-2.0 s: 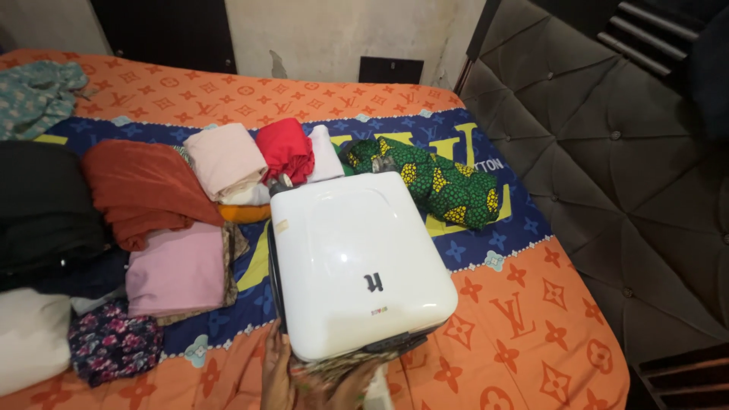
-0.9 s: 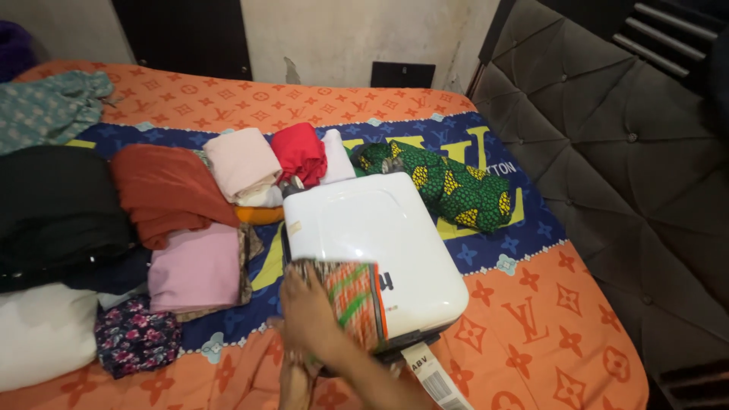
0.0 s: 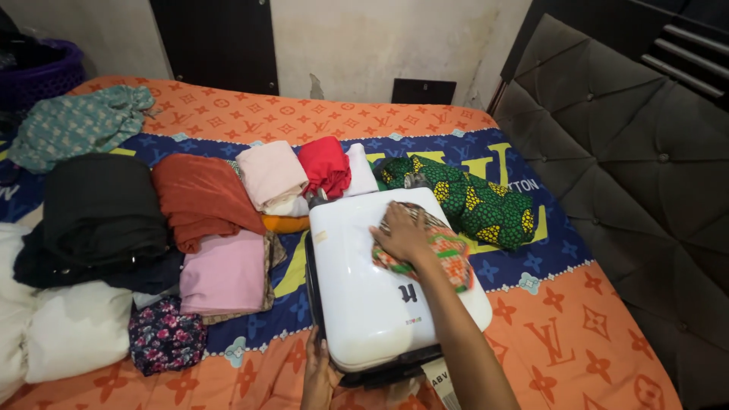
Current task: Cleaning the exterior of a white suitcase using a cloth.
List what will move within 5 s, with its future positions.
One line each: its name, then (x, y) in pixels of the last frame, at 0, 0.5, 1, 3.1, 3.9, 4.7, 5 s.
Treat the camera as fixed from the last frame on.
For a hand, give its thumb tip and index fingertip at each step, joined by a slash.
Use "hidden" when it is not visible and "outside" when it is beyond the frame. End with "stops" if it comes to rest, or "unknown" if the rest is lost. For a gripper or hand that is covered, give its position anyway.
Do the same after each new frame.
white hard-shell suitcase: (393, 280) (396, 279) (394, 273) (447, 309) (391, 292) (386, 276) (386, 275)
orange, green and brown patterned cloth: (424, 247) (390, 271) (394, 349) (586, 379) (584, 280) (384, 230) (394, 237)
left hand: (323, 344)/(319, 327) (324, 344)/(320, 326) (322, 389)/(317, 377) (339, 264)/(336, 261) (310, 236)/(294, 257) (306, 213)/(298, 220) (311, 203)/(302, 226)
right hand: (373, 232)/(392, 207) (326, 285)/(332, 246) (343, 388)/(333, 362) outside/(566, 406) (688, 258)/(639, 269) (323, 235)/(328, 198) (326, 250)/(334, 208)

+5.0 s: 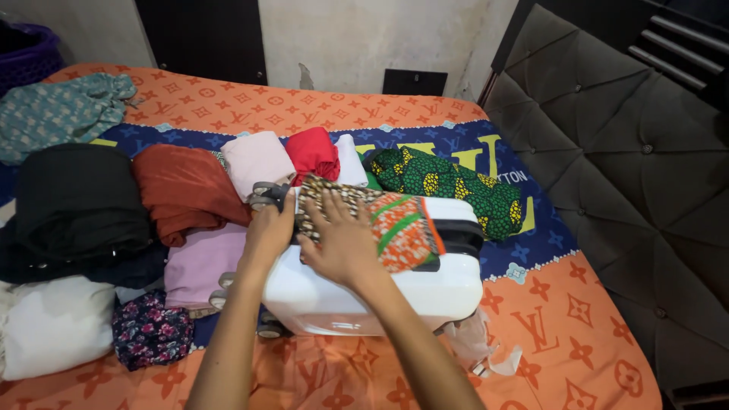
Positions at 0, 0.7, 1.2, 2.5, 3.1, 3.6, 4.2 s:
orange, green and brown patterned cloth: (371, 225) (477, 299) (445, 254) (453, 266) (353, 272) (411, 279) (351, 268)
left hand: (291, 193)/(283, 217) (294, 182)/(283, 208) (291, 180)/(283, 204) (291, 176)/(280, 202) stops
right hand: (304, 239)/(313, 197) (485, 288)/(488, 284) (377, 268)/(415, 220) (394, 242)/(401, 219) (307, 262)/(315, 237) (370, 274)/(376, 252) (295, 277)/(322, 243)

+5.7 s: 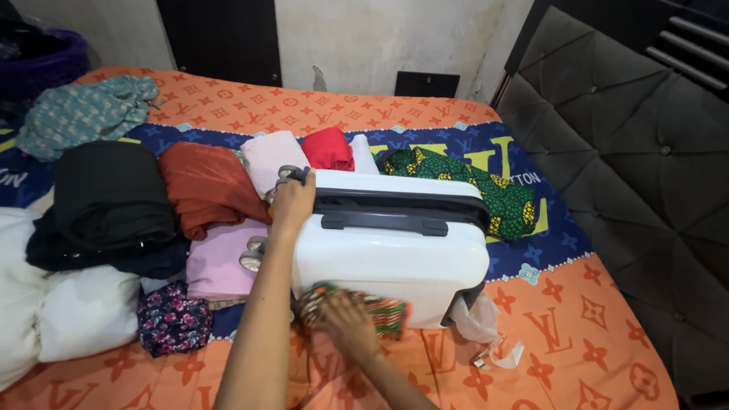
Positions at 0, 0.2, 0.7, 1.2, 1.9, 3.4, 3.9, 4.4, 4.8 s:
white hard-shell suitcase: (387, 251) (387, 252) (384, 252) (383, 256) (383, 255) (368, 251) (334, 237) (336, 236) (346, 238)
orange, green and brown patterned cloth: (355, 311) (402, 289) (466, 267) (441, 334) (335, 305) (467, 320) (443, 287) (441, 290) (534, 335)
left hand: (313, 171)/(302, 193) (314, 172)/(303, 193) (314, 172)/(300, 192) (312, 174)/(298, 195) (309, 178)/(295, 197) (303, 176)/(291, 201) (235, 177)/(221, 187) (304, 188)/(296, 178) (325, 187)/(312, 178)
right hand: (320, 324)/(325, 299) (358, 289)/(385, 259) (469, 268)/(491, 251) (426, 332)/(453, 332) (288, 316)/(286, 293) (462, 299)/(468, 296) (435, 266)/(451, 262) (462, 276)/(457, 288) (544, 328)/(561, 330)

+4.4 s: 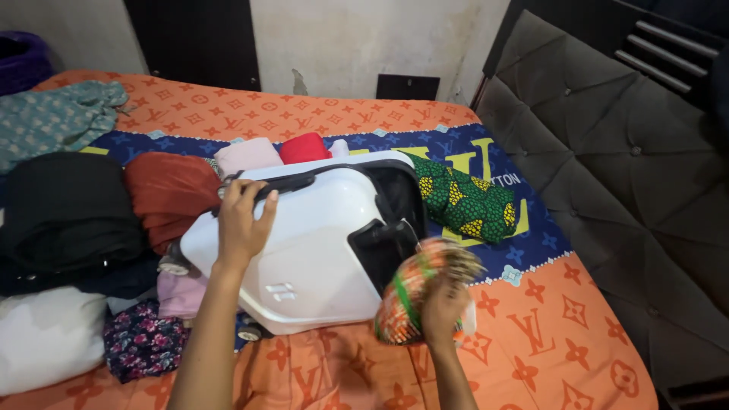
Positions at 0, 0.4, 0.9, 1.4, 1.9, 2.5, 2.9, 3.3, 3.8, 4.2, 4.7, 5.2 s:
white hard-shell suitcase: (310, 243) (320, 244) (334, 247) stops
orange, green and brown patterned cloth: (421, 290) (514, 329) (442, 294) (440, 314) (450, 323) (422, 321) (407, 305) (442, 285) (430, 271) (454, 309) (421, 252) (429, 292)
left hand: (274, 195)/(265, 185) (295, 193)/(282, 183) (318, 195)/(298, 178) (324, 194)/(304, 180) (329, 196)/(311, 185) stops
right hand: (441, 275)/(437, 287) (524, 321)/(540, 322) (427, 286)/(436, 270) (414, 309)/(411, 285) (440, 301)/(453, 285) (407, 311)/(418, 283) (392, 303)/(406, 279) (436, 298)/(448, 274) (417, 284)/(423, 268) (452, 315)/(442, 330) (426, 252)/(436, 230) (423, 293)/(441, 278)

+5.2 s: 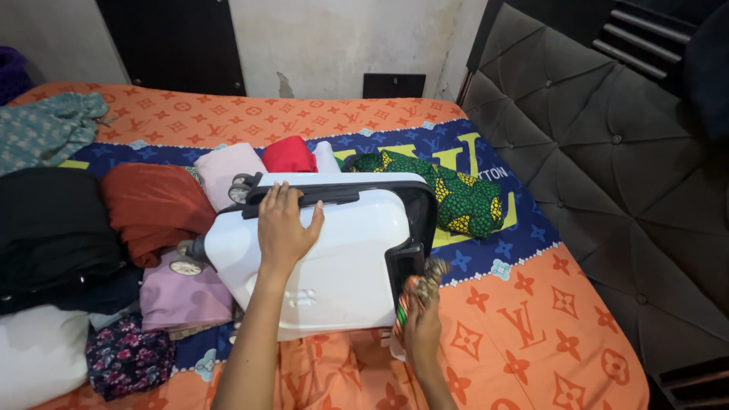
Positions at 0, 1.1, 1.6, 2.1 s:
orange, green and brown patterned cloth: (419, 296) (412, 267) (432, 279) (411, 224)
right hand: (413, 298)/(431, 281) (411, 267)/(426, 257) (437, 294)/(429, 289) (411, 255)/(409, 245)

